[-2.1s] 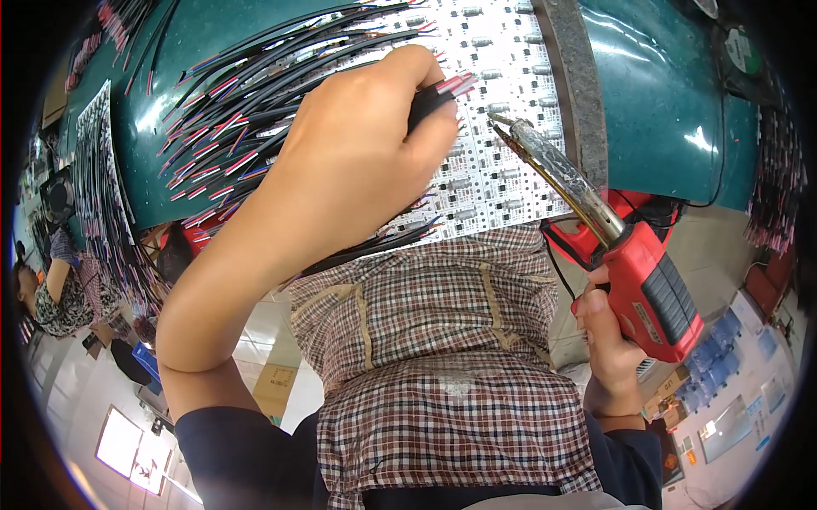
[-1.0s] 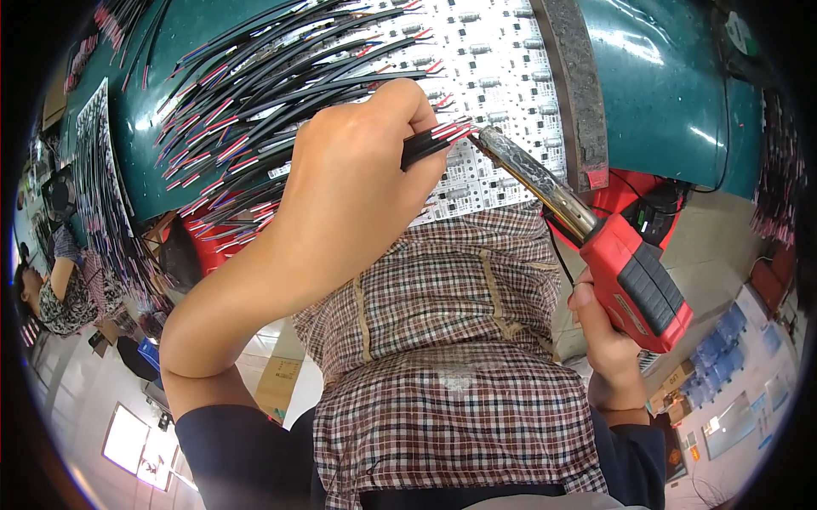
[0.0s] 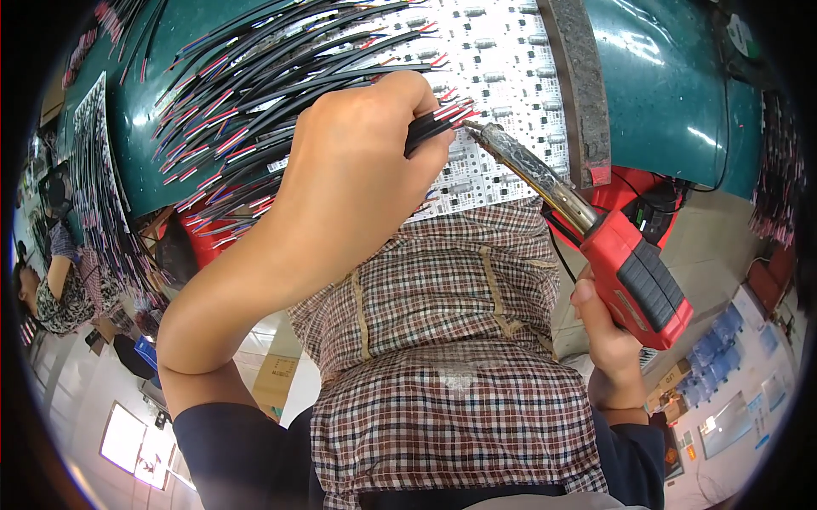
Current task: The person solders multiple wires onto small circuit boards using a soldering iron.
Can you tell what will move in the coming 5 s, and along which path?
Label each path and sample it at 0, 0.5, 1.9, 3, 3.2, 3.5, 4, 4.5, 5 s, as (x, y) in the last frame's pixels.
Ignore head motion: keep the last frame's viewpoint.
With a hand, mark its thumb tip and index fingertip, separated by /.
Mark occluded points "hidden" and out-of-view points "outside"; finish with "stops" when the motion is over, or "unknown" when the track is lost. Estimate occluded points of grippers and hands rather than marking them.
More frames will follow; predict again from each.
red soldering gun: (610, 240) (617, 250) (632, 257) (616, 268) (607, 261) (601, 257) (610, 260) (614, 261) (605, 263)
bundle of black wires with red and white tips: (425, 127) (421, 120) (427, 112) (426, 166) (426, 162) (428, 160) (426, 153) stops
left hand: (440, 133)/(413, 118) (439, 136)/(414, 119) (432, 134)/(414, 118) (434, 162)/(422, 149) (432, 161)/(420, 146) (437, 165)/(423, 146) (440, 155)/(417, 144) stops
right hand: (567, 289)/(578, 269) (574, 296)/(583, 279) (587, 294)/(593, 293) (577, 303)/(581, 288) (566, 303)/(573, 280) (565, 300)/(571, 278) (567, 301)/(576, 273) (573, 298)/(576, 280) (569, 300)/(574, 280)

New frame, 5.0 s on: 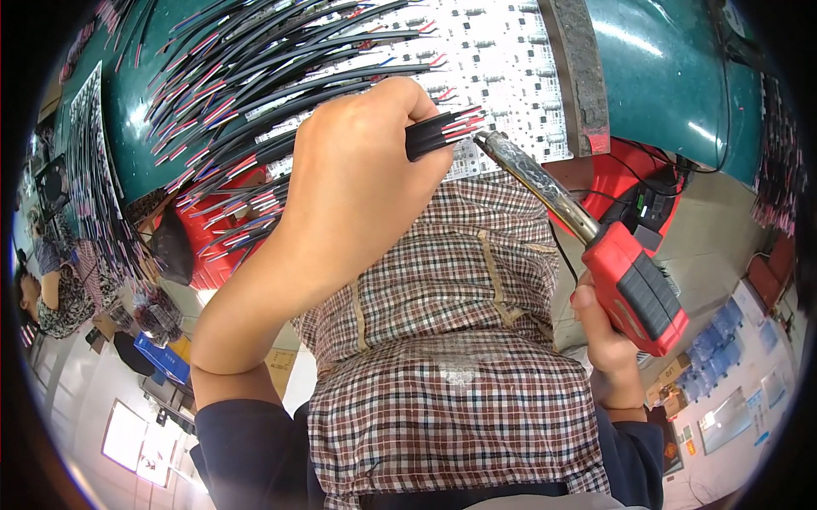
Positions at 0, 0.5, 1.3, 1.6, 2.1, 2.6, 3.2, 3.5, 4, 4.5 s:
red soldering gun: (610, 251) (617, 256) (634, 257) (639, 256) (636, 266) (611, 266) (604, 257) (612, 262) (604, 254) (609, 262)
bundle of black wires with red and white tips: (425, 135) (425, 133) (429, 128) (416, 107) (419, 167) (427, 176) (430, 170) (430, 166) (432, 165) hidden
left hand: (438, 137)/(414, 125) (442, 135)/(416, 124) (447, 137)/(422, 119) (434, 117)/(418, 116) (423, 158)/(423, 146) (429, 177)/(422, 156) (435, 164)/(420, 154) stops
right hand: (574, 290)/(579, 268) (578, 294)/(584, 273) (593, 289)/(594, 290) (596, 286)/(601, 284) (595, 295)/(599, 296) (570, 305)/(581, 279) (566, 299)/(574, 273) (569, 303)/(578, 275) (565, 295)/(572, 275) (568, 302)/(576, 276)

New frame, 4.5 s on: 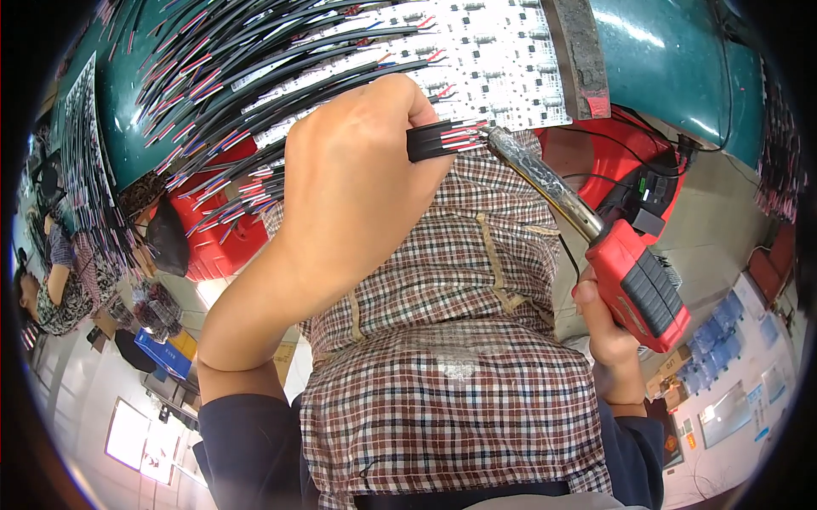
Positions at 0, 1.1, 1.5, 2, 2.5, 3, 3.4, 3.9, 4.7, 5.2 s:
red soldering gun: (614, 249) (610, 254) (646, 250) (666, 229) (670, 220) (691, 204) (761, 180) (771, 115) hidden hidden
right hand: (571, 291)/(580, 263) (570, 293)/(579, 271) (602, 279)/(605, 281) (628, 261)/(636, 248) (635, 252)/(644, 238) (643, 246)/(648, 233) (716, 211)/(712, 198) (732, 155)/(724, 147) unknown

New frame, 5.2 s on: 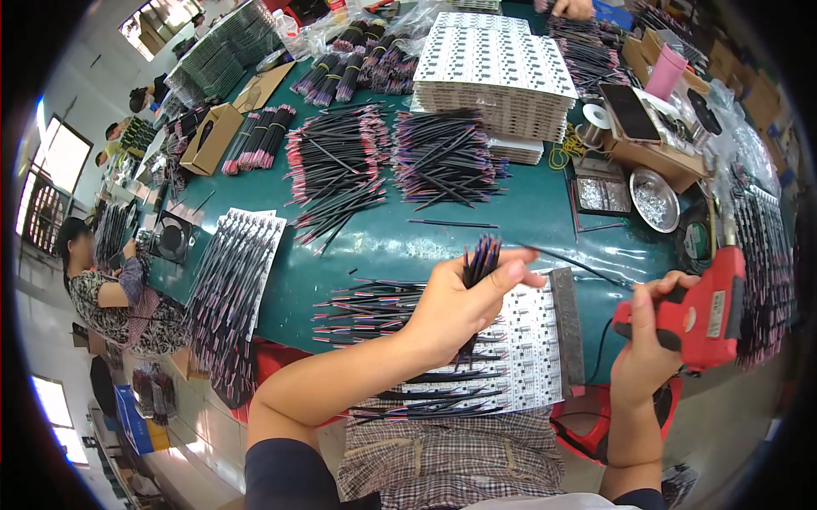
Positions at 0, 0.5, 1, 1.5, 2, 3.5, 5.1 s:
red soldering gun: (725, 270) (634, 281) (619, 306) (595, 321) (591, 315) (597, 319) (622, 325)
bundle of black wires with blue and orange tips: (476, 274) (466, 229) (472, 265) (484, 276) (488, 276) (490, 267) (478, 272)
single black wire: (581, 265) (511, 211) hidden hidden hidden hidden hidden
left hand: (520, 265)/(529, 261) (509, 223)/(512, 227) (486, 273)/(474, 266) (492, 283)/(478, 274) (492, 284)/(478, 275) (489, 279)/(477, 273) (492, 278)/(483, 276)
right hand: (638, 297)/(676, 276) (580, 340)/(596, 318) (601, 359)/(604, 332) (580, 362)/(586, 347) (574, 363)/(579, 346) (579, 366)/(584, 349) (593, 378)/(601, 354)

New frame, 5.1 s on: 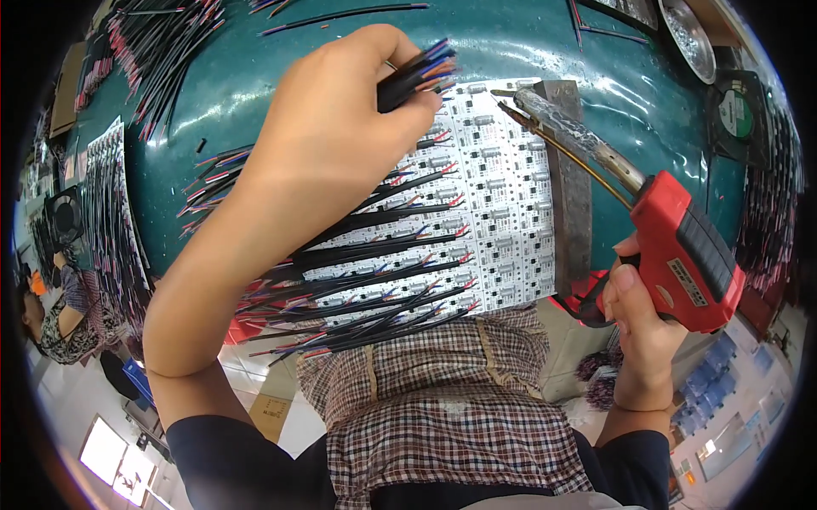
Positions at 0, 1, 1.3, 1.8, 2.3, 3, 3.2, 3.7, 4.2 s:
red soldering gun: (659, 204) (619, 199) (619, 208) (622, 215) (650, 210) (619, 242) (612, 240) (628, 247) (607, 241)
bundle of black wires with blue and orange tips: (401, 84) (439, 110) (437, 101) (441, 101) (420, 88) (440, 142) (440, 144) (450, 148) (453, 148)
left hand: (428, 93)/(412, 90) (439, 123)/(412, 105) (437, 119)/(411, 107) (436, 117)/(411, 106) (435, 108)/(423, 103) (448, 156)/(419, 139) stops
right hand: (607, 277)/(620, 239) (584, 273)/(596, 239) (586, 280)/(594, 249) (582, 286)/(594, 252) (602, 281)/(615, 247) (585, 301)/(601, 264) (580, 303)/(591, 270) (582, 310)/(594, 277) (573, 305)/(582, 273)

